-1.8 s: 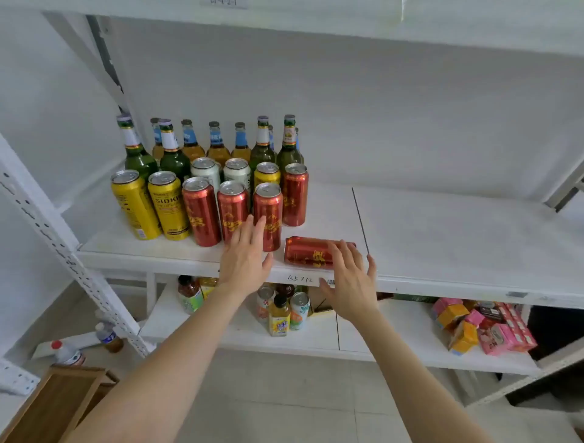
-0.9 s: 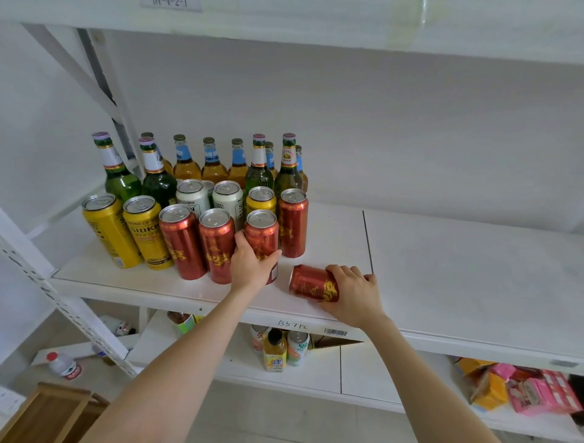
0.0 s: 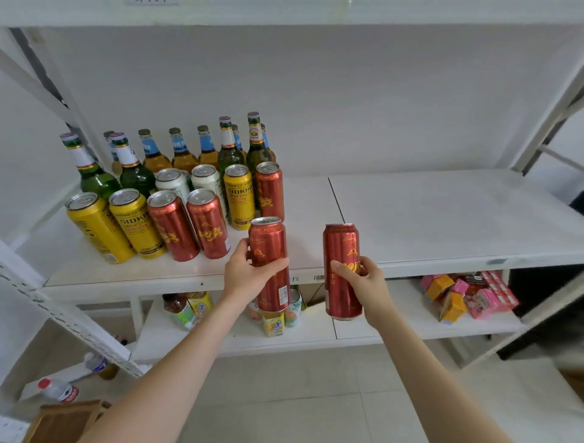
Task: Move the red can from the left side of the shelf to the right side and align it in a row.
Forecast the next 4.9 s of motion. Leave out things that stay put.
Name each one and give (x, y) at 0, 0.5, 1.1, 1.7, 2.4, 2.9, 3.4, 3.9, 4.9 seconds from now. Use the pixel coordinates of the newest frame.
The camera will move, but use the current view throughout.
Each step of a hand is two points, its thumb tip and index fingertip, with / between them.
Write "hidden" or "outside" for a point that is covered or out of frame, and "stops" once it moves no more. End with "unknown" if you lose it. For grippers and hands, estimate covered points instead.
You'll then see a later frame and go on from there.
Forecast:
red can: (342, 271) (415, 267) (515, 245) (559, 212) (572, 183) (536, 167) (522, 158) (521, 153) (521, 153)
red can: (270, 265) (340, 267) (449, 244) (523, 205) (552, 182) (520, 171) (522, 169) (525, 169) (559, 174)
left hand: (286, 258)/(266, 244) (358, 257)/(330, 240) (464, 234)/(433, 220) (541, 199)/(504, 189) (566, 181)/(536, 171) (531, 173)/(508, 160) (532, 175)/(511, 161) (534, 170)/(510, 161) (568, 177)/(548, 166)
right hand: (331, 264)/(342, 261) (407, 258)/(416, 255) (511, 236)/(512, 237) (558, 203)/(559, 203) (573, 176)/(571, 175) (536, 162)/(538, 158) (520, 158)/(527, 150) (536, 170)/(540, 166) (552, 190)/(553, 176)

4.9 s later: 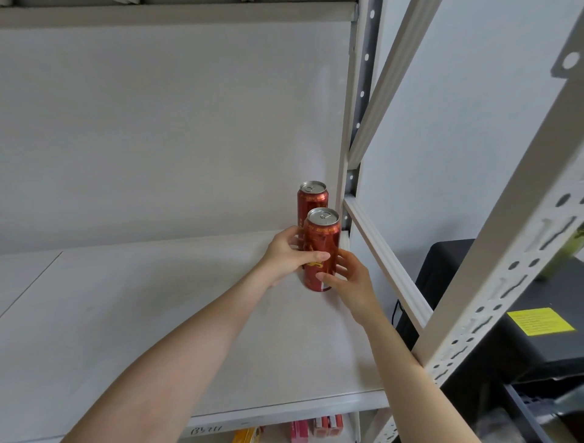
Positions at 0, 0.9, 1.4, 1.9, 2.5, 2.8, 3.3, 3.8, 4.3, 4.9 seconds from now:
red can: (320, 249) (316, 236) stops
left hand: (328, 256)/(315, 236) (324, 241)/(308, 227) (292, 250)/(282, 238) (240, 334)/(234, 291) outside/(15, 382) outside outside outside outside outside
right hand: (317, 274)/(327, 249) (314, 258)/(326, 236) (320, 278)/(339, 252) (296, 332)/(312, 290) (114, 428)/(141, 362) outside/(39, 396) outside outside outside outside

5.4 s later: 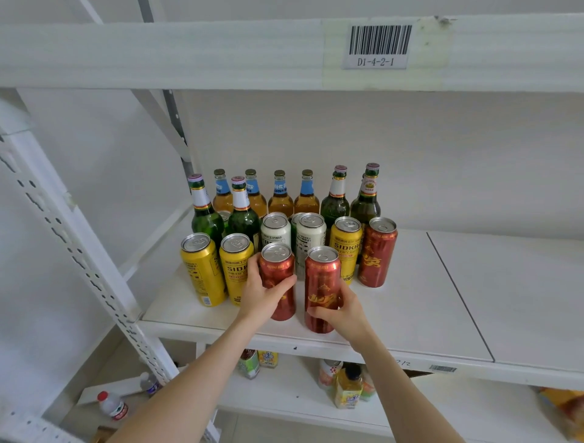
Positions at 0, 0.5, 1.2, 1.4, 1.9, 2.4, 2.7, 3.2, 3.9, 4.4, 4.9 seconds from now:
red can: (322, 290) (332, 297) (409, 401) (472, 416) outside outside outside outside outside outside outside
red can: (278, 281) (277, 304) (317, 407) (372, 419) outside outside outside outside outside outside outside
left hand: (295, 277)/(267, 252) (294, 289)/(270, 265) (345, 379)/(314, 349) (403, 391)/(367, 356) outside/(577, 382) outside outside outside outside outside outside
right hand: (308, 313)/(319, 282) (315, 314)/(329, 287) (382, 418)/(403, 378) (437, 432)/(457, 386) outside outside outside outside outside outside outside

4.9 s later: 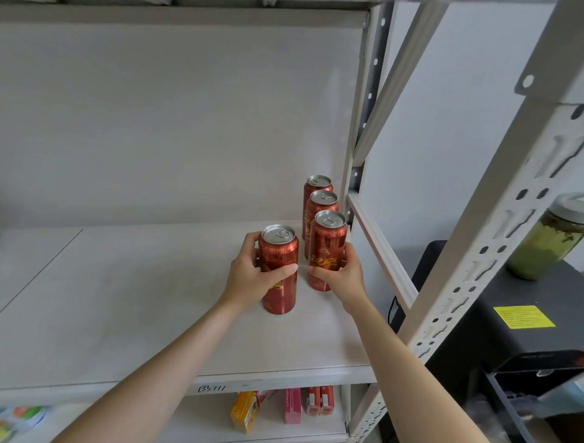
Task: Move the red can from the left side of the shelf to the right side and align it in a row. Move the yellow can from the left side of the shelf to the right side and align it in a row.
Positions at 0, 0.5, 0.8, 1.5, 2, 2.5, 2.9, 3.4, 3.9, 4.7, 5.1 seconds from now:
red can: (327, 251) (325, 247) (325, 238) stops
red can: (278, 269) (276, 272) (278, 273) (329, 289) (330, 279) stops
left hand: (296, 268)/(275, 239) (289, 273)/(273, 245) (287, 274)/(274, 254) (341, 296)/(325, 271) (341, 282)/(324, 261) (339, 277)/(321, 261) (320, 276)/(317, 264) (251, 316)/(245, 280) (145, 400)/(144, 342) outside outside
right hand: (306, 268)/(329, 244) (310, 271)/(340, 247) (308, 301)/(328, 276) (319, 327)/(336, 290) (321, 312)/(338, 279) (321, 306)/(337, 273) (325, 309)/(346, 281) (321, 341)/(343, 302) (239, 417)/(266, 356) outside outside

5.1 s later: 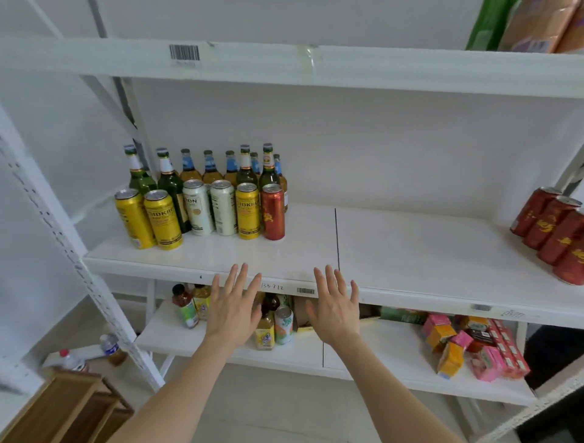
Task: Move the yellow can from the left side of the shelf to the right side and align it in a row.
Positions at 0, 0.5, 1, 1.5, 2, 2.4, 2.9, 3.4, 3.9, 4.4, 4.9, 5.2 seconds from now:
yellow can: (162, 219) (162, 219) (162, 219) (160, 218) (156, 215) (150, 223) (134, 247) (170, 264) (278, 272) (368, 262) (496, 262) outside
yellow can: (135, 219) (135, 219) (135, 219) (134, 217) (134, 219) (123, 226) (108, 252) (133, 265) (228, 268) (319, 260) (425, 259) (495, 267)
left hand: (260, 303)/(257, 274) (158, 274)/(156, 245) (108, 250)/(107, 222) (137, 223)/(137, 211) (144, 225)/(142, 208) (135, 224)/(130, 213) (120, 241)/(118, 235) (149, 251)/(149, 245) (244, 256)/(237, 245) (336, 249)/(324, 239) (446, 250)/(426, 238) (522, 257)/(488, 247)
right hand: (307, 297)/(317, 266) (217, 262)/(233, 237) (157, 243)/(180, 220) (153, 229)/(171, 218) (150, 228)/(168, 217) (151, 231)/(164, 223) (145, 250)/(158, 243) (183, 264)/(196, 257) (282, 270)/(291, 263) (361, 264)/(368, 257) (467, 265)/(472, 259) (541, 271)/(535, 264)

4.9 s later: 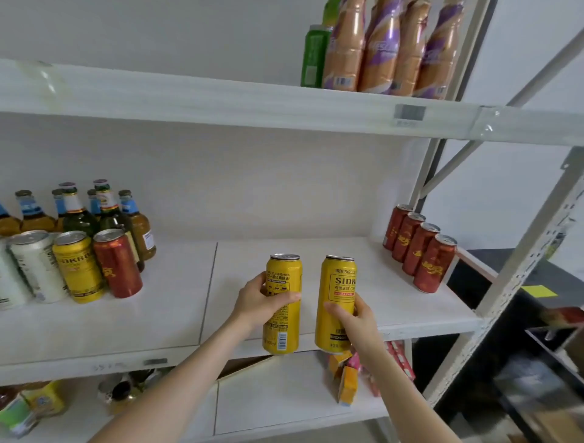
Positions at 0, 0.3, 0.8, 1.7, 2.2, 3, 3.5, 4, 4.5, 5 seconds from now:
yellow can: (336, 304) (415, 296) (420, 254) (386, 223) (385, 221) (396, 210) stops
yellow can: (282, 304) (351, 300) (372, 265) (358, 236) (355, 238) (355, 240) (374, 245) (386, 242) stops
left hand: (300, 291)/(286, 277) (368, 288)/(346, 277) (386, 260)/(367, 253) (368, 239)/(351, 229) (364, 241)/(349, 231) (355, 239)/(346, 235) (377, 240)/(366, 239) (389, 236)/(378, 236) (387, 232)/(375, 236) (386, 231)/(376, 236)
right hand: (324, 303)/(330, 294) (389, 298)/(388, 288) (394, 266)/(397, 258) (364, 237)/(371, 228) (363, 235)/(371, 226) (354, 264)/(358, 250) (371, 267)/(375, 253) (382, 264)/(386, 251) (380, 257)/(385, 244) (379, 257)/(385, 244)

